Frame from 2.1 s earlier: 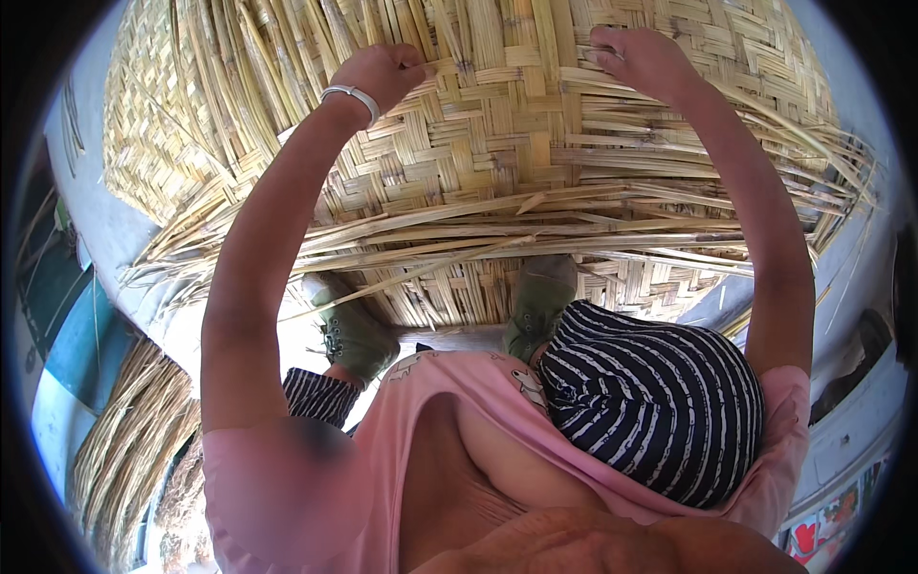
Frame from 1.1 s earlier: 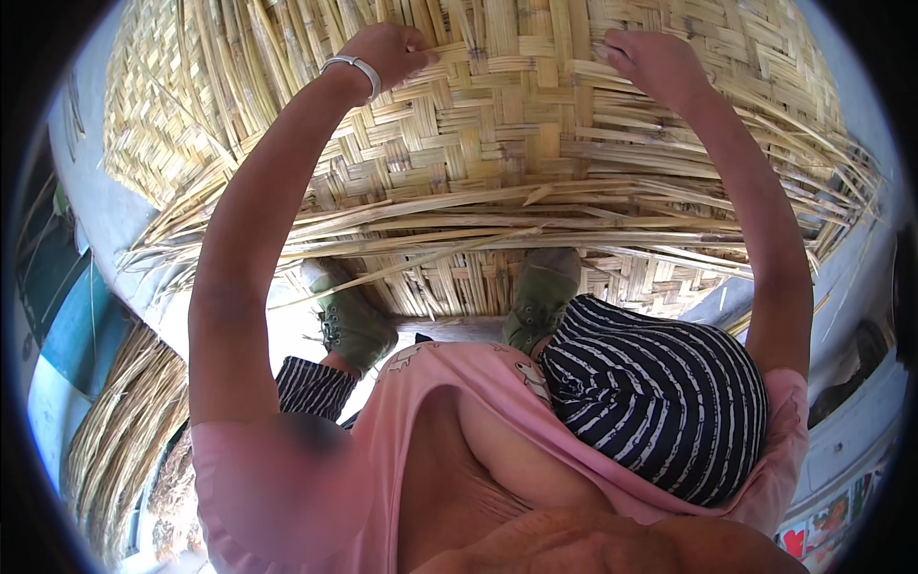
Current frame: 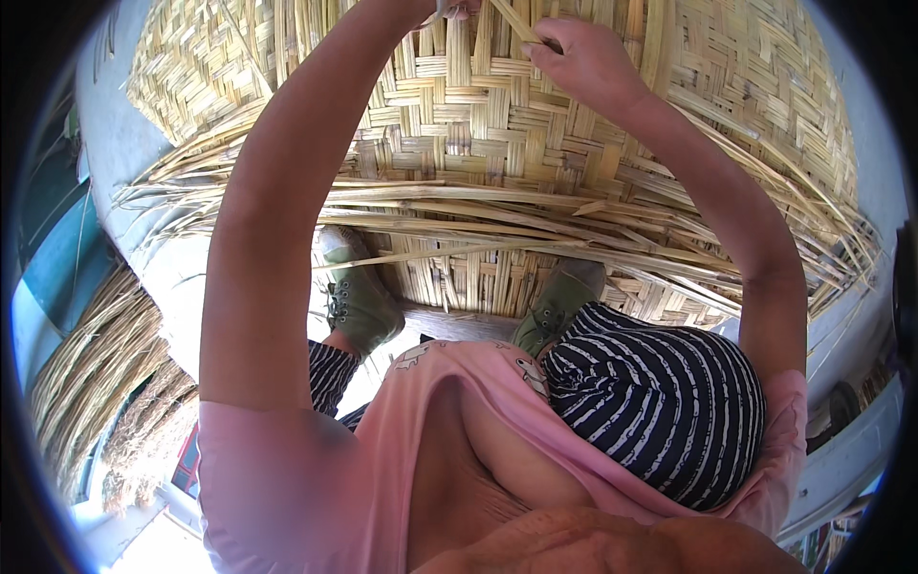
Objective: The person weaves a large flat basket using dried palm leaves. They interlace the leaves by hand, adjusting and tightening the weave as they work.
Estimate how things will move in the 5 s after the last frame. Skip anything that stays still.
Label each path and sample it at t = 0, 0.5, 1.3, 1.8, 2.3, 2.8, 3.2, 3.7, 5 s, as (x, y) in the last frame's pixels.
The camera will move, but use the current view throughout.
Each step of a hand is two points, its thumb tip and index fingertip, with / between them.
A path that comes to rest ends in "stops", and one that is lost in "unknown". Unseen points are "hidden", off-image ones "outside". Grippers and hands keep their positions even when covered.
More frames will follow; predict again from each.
dried palm leaf strip: (505, 11) (522, 16) (532, 17) (532, 17) (487, 16) (477, 39) (475, 59) hidden hidden
left hand: (478, 5)/outside outside outside outside (491, 10)/(494, 9) (458, 33)/(460, 23) (463, 34)/(462, 29) (441, 75)/(427, 57) (217, 112)/(223, 101)
right hand: (531, 47)/(553, 53) (532, 46)/(555, 56) (545, 47)/(569, 54) (537, 39)/(559, 46) (527, 49)/(531, 49) (529, 53)/(532, 49) (541, 65)/(531, 46) (540, 93)/(528, 67) (590, 186)/(590, 177)

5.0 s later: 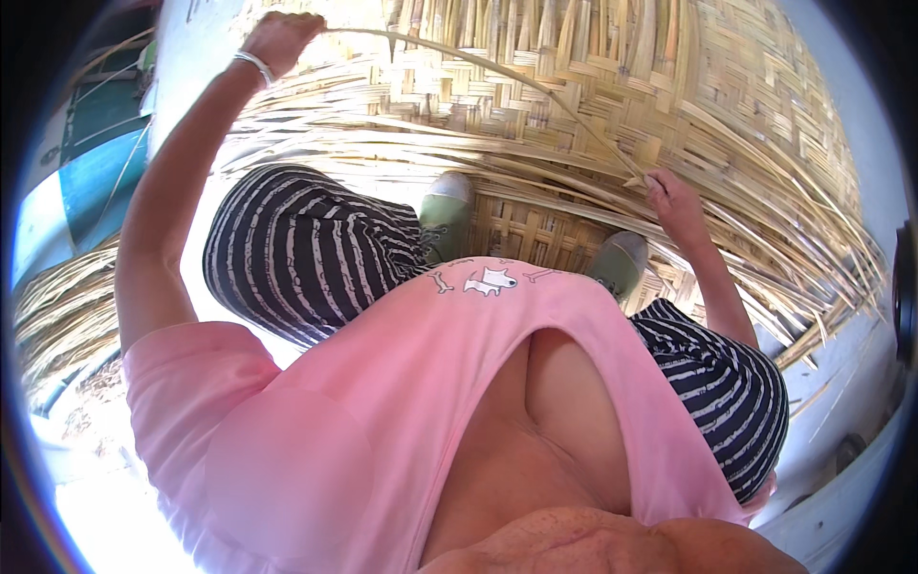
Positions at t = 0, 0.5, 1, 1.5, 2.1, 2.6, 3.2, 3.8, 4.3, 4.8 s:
long dried palm leaf strip: (466, 56) (427, 8) (478, 29) (447, 26) (360, 26) (375, 45) (446, 48) (474, 86) (467, 37) outside
left hand: (307, 37)/(316, 30) (176, 26)/(175, 17) (457, 22)/(466, 14) (415, 29)/(433, 22) (447, 26)/(453, 22) (468, 19)/(474, 19) (488, 71)/(504, 75) (504, 115)/(509, 110) (499, 43)/(499, 41) outside
right hand: (646, 181)/(645, 175) (651, 142)/(652, 144) (637, 73)/(644, 78) (604, 73)/(610, 76) (486, 77)/(496, 75) (466, 109)/(480, 101) (508, 96)/(516, 101) (522, 110)/(530, 113) (526, 46)/(537, 44) outside

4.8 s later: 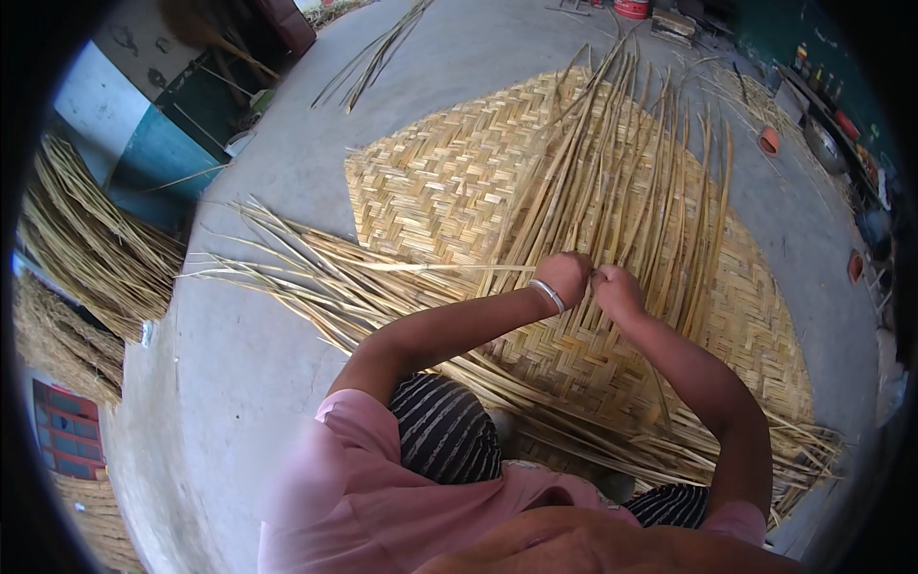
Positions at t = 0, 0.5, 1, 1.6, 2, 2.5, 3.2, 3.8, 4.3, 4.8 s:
long dried palm leaf strip: (531, 268) (616, 311) (571, 297) (578, 321) (556, 316) (537, 311) (543, 308) (541, 311) (551, 313) (549, 315)
left hand: (583, 275)/(582, 274) (590, 275)/(592, 274) (574, 300)/(581, 293) (579, 320)/(588, 322) (552, 301)/(554, 305) (547, 316)/(542, 320) (538, 300)/(540, 305) (557, 322)/(551, 324) (562, 325)/(561, 328) (568, 336)/(561, 338)
right hand: (594, 275)/(596, 282) (600, 280)/(597, 296) (562, 300)/(563, 311) (587, 275)/(577, 288) (570, 350)/(564, 359) (572, 362)/(579, 359) (567, 366)/(567, 371) (566, 355)/(575, 350) (571, 350)/(571, 361) (569, 363)/(574, 364)

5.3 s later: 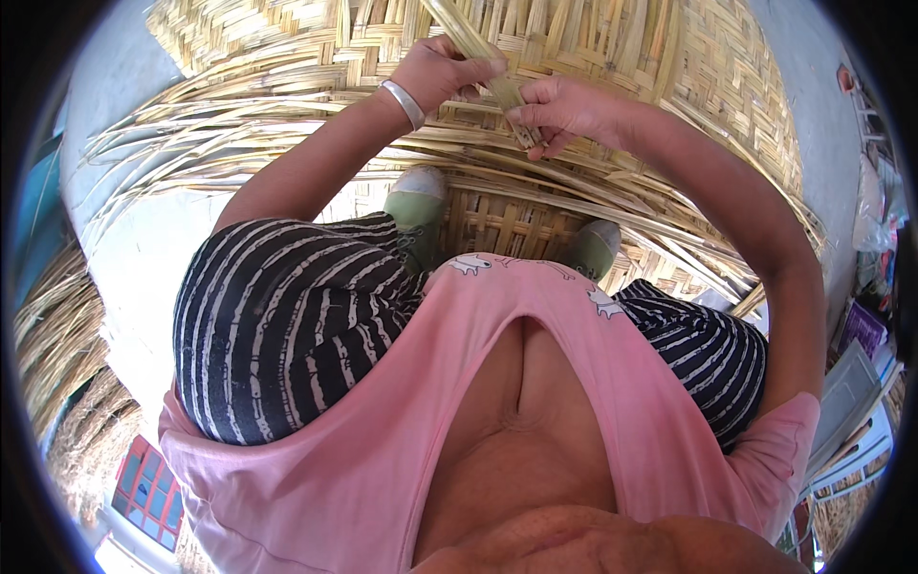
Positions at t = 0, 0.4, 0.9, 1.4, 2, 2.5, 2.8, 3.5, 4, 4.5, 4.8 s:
long dried palm leaf strip: (452, 20) (448, 24) (563, 11) (575, 20) (544, 5) (536, 6) (517, 11) outside outside outside outside
left hand: (499, 64)/(499, 60) (432, 9)/(434, 9) (450, 16)/(468, 3) outside outside outside outside outside outside outside outside
right hand: (504, 113)/(512, 125) (535, 111)/(535, 116) (570, 87)/(567, 97) (572, 85)/(571, 98) (534, 32)/(528, 42) (524, 29)/(522, 40) (515, 41)/(516, 49) (511, 33)/(510, 47) (511, 21)/(510, 34) (513, 12)/(510, 22) (518, 8)/(514, 20)

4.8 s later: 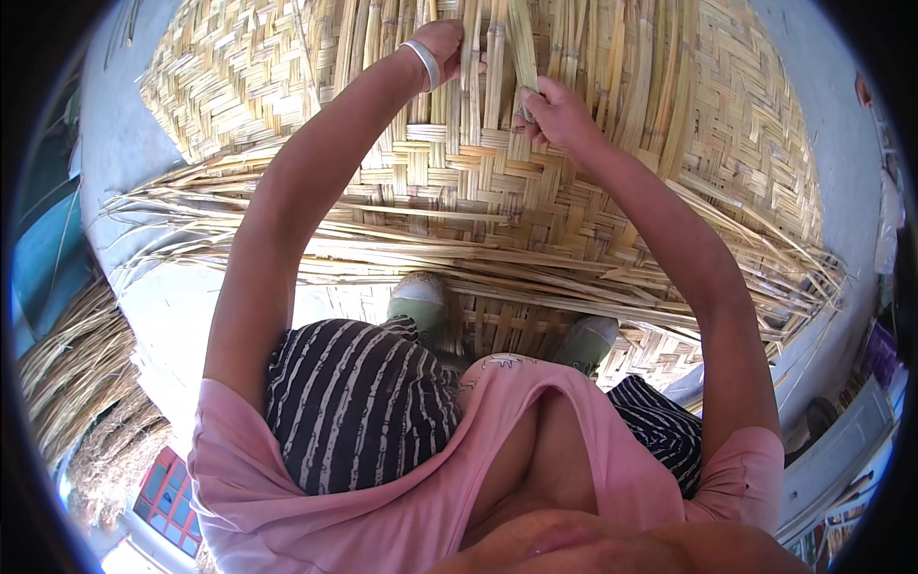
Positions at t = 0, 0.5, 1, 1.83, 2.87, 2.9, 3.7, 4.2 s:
long dried palm leaf strip: (518, 23) (444, 25) (427, 110) (439, 115) (444, 114) (443, 114) (432, 108) (433, 110)
left hand: (473, 18)/(488, 28) (470, 31)/(475, 30) (428, 103)/(428, 102) (537, 133)/(542, 117) (550, 136)/(537, 127) (548, 133)/(536, 125) (535, 118)/(534, 112) (532, 118)/(532, 114)
right hand: (522, 91)/(518, 99) (512, 102)/(515, 111) (529, 125)/(542, 133) (553, 140)/(551, 138) (561, 73)/(557, 71) (561, 73)/(558, 71) (561, 85)/(556, 77) (573, 92)/(568, 88)

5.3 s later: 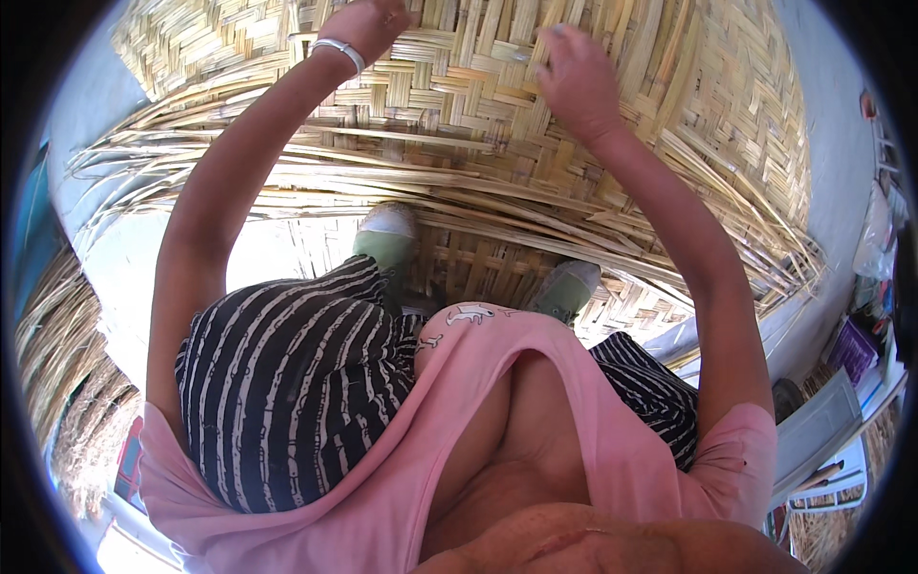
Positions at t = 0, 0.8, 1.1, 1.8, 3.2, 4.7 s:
long dried palm leaf strip: (419, 39) (407, 49) (399, 43) hidden hidden hidden
dried palm leaf strip: hidden hidden hidden outside (402, 11) (366, 26)
left hand: (412, 12)/(400, 11) (435, 38)/(416, 34) (399, 36)/(385, 33) outside (389, 5)/outside (345, 17)/(343, 11)
right hand: (542, 57)/(547, 30) (526, 71)/(513, 58) (509, 69)/(502, 57) (435, 32)/(456, 44) (439, 28)/(439, 17) (440, 30)/(443, 22)

